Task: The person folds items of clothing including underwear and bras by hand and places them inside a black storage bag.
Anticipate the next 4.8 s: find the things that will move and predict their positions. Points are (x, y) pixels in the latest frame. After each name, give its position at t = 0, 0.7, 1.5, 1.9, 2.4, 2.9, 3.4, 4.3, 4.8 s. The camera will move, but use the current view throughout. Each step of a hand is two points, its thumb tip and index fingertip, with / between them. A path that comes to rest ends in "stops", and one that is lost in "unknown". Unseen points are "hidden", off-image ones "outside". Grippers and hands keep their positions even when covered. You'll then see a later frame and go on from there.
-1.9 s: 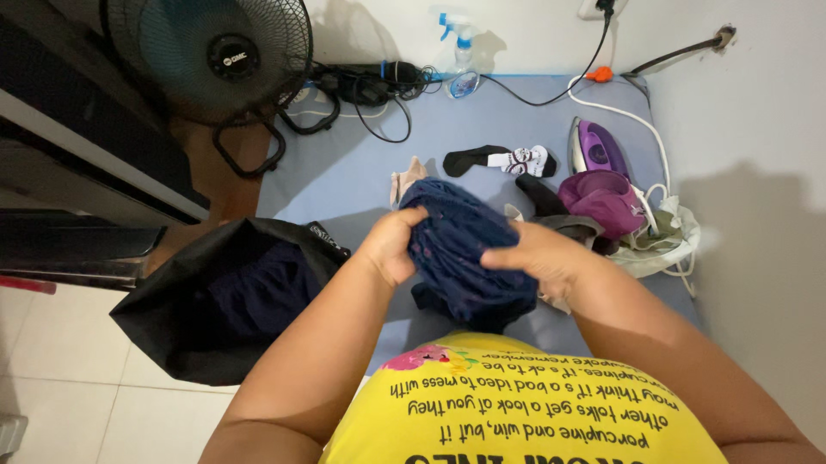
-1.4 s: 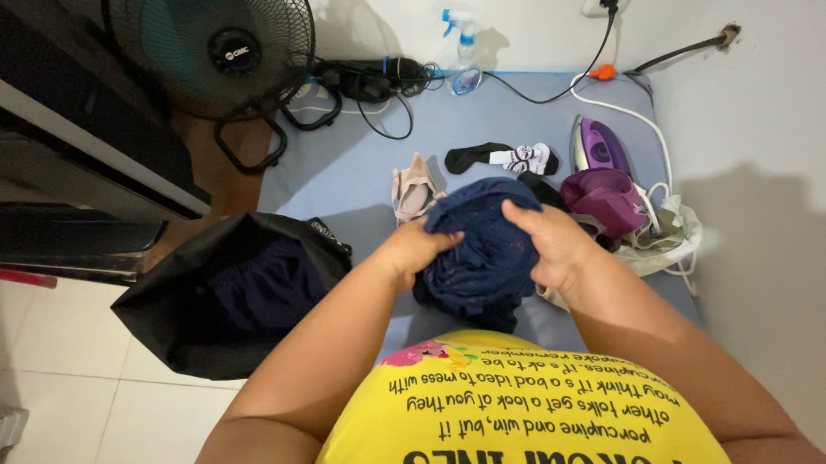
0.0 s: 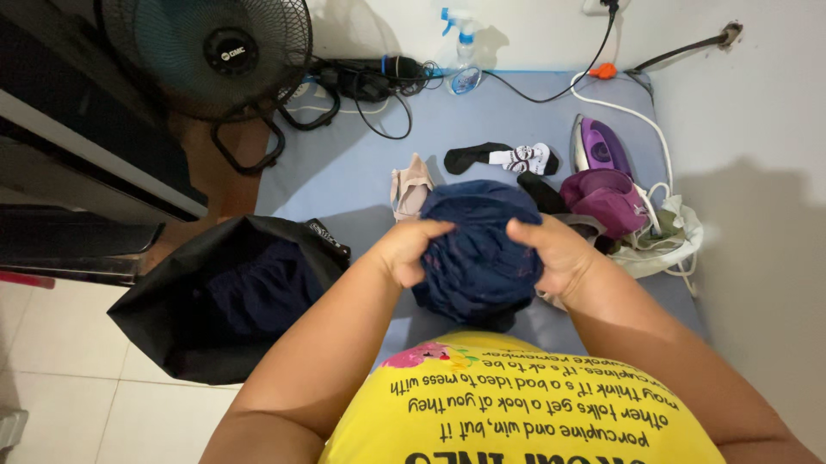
navy patterned pants: (478, 253) (477, 250) (471, 242) (464, 249) (454, 215) (463, 221) (511, 222) (487, 220) (480, 239)
left hand: (454, 223)/(469, 222) (441, 204)/(465, 204) (428, 192)/(483, 202) (460, 222)/(477, 222) (333, 170)/(341, 168) (445, 163)/(461, 158) (468, 225)/(468, 252) (346, 108)/(382, 131) (407, 171)/(488, 186)
right hand: (513, 227)/(483, 218) (525, 237)/(485, 222) (514, 221)/(508, 202) (477, 231)/(470, 220) (809, 138)/(782, 129) (476, 239)/(480, 193) (537, 163)/(504, 171) (646, 150)/(660, 130) (488, 238)/(484, 202)

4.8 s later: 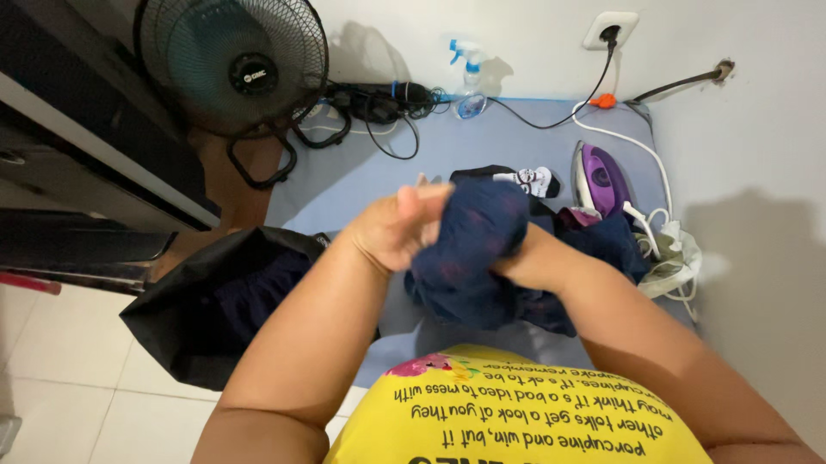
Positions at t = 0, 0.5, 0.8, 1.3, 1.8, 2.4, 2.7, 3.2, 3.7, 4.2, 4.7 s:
navy patterned pants: (478, 255) (504, 249) (464, 253) (480, 247) (506, 255) (459, 267) (498, 276) (472, 268) (482, 278) (483, 272) (443, 260)
left hand: (408, 190)/(484, 205) (454, 238)/(461, 233) (400, 178)/(426, 184) (420, 213)/(428, 185) (459, 272)/(444, 236) (424, 224)/(431, 213) (459, 273)/(458, 256) (435, 230)/(454, 232) (439, 243)/(454, 239) (445, 244)/(458, 234) (392, 216)/(420, 208)
right hand: (486, 255)/(482, 220) (526, 200)/(502, 203) (505, 265)/(487, 255) (545, 224)/(495, 221) (567, 200)/(517, 194) (497, 264)/(480, 254) (543, 223)/(502, 228) (512, 263)/(488, 251) (542, 256)/(503, 250) (541, 229)/(503, 227) (489, 306)/(453, 274)

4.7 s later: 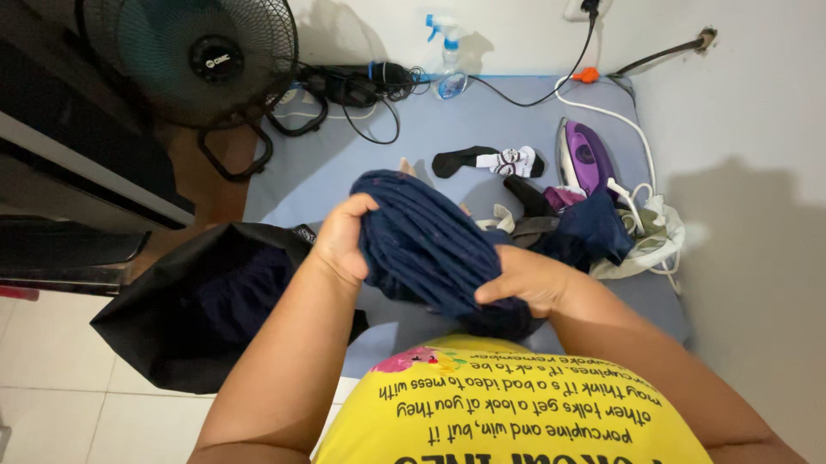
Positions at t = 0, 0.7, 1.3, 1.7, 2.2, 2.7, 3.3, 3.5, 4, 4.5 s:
navy patterned pants: (432, 251) (465, 262) (485, 264) (444, 256) (488, 270) (458, 262) (459, 260) (468, 257) (467, 262) (477, 263)
left hand: (380, 206)/(408, 197) (418, 231)/(445, 237) (459, 265)/(466, 252) (398, 207)/(430, 206) (470, 269)/(475, 265) (429, 219)/(457, 226) (431, 220)/(459, 222) (452, 227)/(470, 227) (436, 224)/(455, 226) (465, 274)/(465, 244)
right hand: (480, 298)/(443, 265) (527, 216)/(475, 219) (534, 206)/(488, 214) (478, 276)/(451, 261) (527, 204)/(487, 212) (488, 254)/(463, 242) (496, 275)/(459, 256) (496, 261)/(470, 242) (508, 249)/(471, 235) (508, 231)/(483, 223)

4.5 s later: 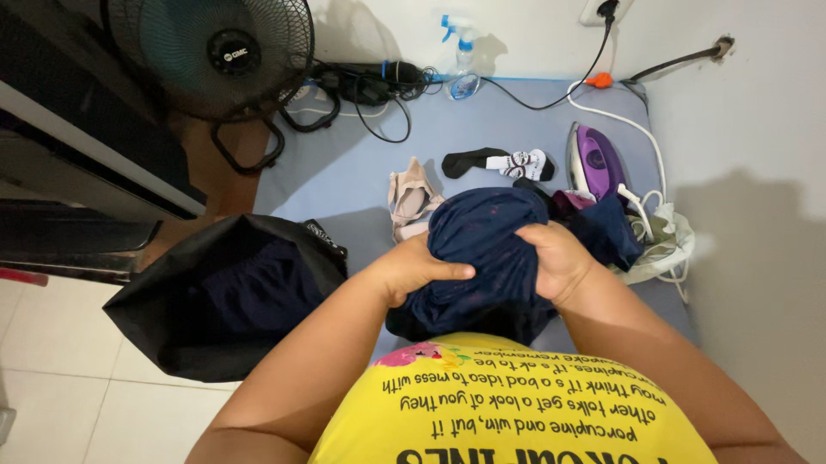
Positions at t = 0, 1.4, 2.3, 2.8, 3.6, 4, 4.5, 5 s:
navy patterned pants: (481, 260) (460, 255) (468, 228) (493, 289) (527, 103) outside outside (461, 145)
left hand: (469, 271)/(470, 241) (420, 201)/(469, 219) (271, 134)/(321, 149) (492, 286)/(473, 252) (346, 40)/outside outside outside outside
right hand: (513, 229)/(488, 221) (508, 209)/(500, 211) (813, 147)/(807, 129) (491, 262)/(433, 216) (616, 69)/outside outside outside (638, 184)/(629, 177)

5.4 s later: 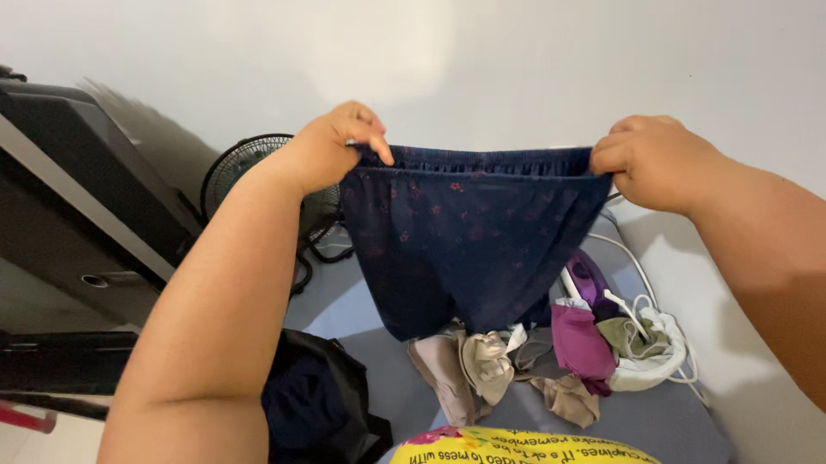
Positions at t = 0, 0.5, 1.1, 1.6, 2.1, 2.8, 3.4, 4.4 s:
navy patterned pants: (467, 238) (434, 100) (478, 193) (478, 204) (456, 226) (491, 225) (514, 155) (525, 158)
left hand: (350, 162)/(381, 161) (303, 47)/(288, 16) (345, 92)/(330, 81) (362, 112)/(356, 92) (363, 125)/(371, 119) (473, 134)/(497, 130) (463, 255)/(461, 238) (398, 128)/(414, 117)
right hand: (621, 167)/(595, 171) (643, 92)/(640, 47) (614, 115)/(628, 95) (610, 124)/(630, 109) (554, 148)/(491, 167) (484, 136)/(500, 88) (577, 94)/(514, 26) (682, 34)/outside

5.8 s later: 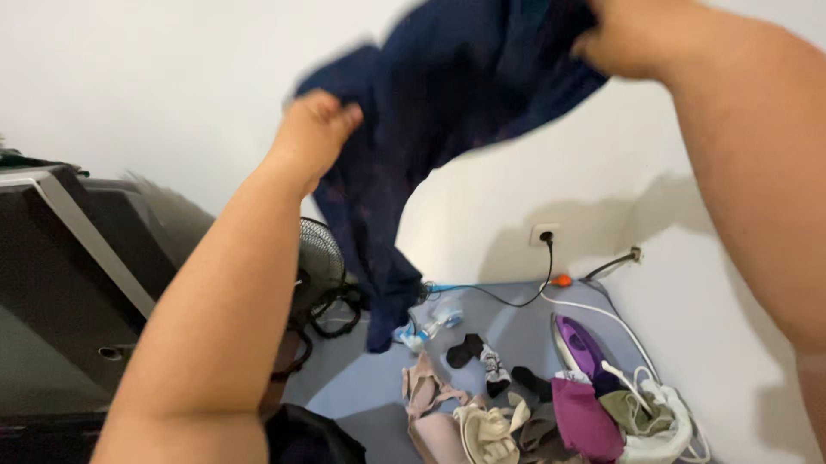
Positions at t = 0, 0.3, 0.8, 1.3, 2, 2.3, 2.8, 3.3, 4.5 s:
navy patterned pants: (413, 116) (424, 191) (415, 177) (433, 179) (459, 198) (437, 285) (467, 262) (457, 277) (453, 264)
left hand: (348, 105)/(349, 109) (317, 149)/(327, 148) (306, 141)/(308, 130) (321, 141)/(324, 133) (338, 151)/(346, 142) (334, 163)/(331, 156) (383, 217)/(394, 222) (368, 205)/(380, 210) (367, 206)/(372, 198)
right hand: (588, 47)/(570, 4) (551, 52)/outside outside outside outside (513, 200)/(468, 217) (502, 184)/(488, 185) (525, 195)/(510, 183) (520, 173)/(509, 146)

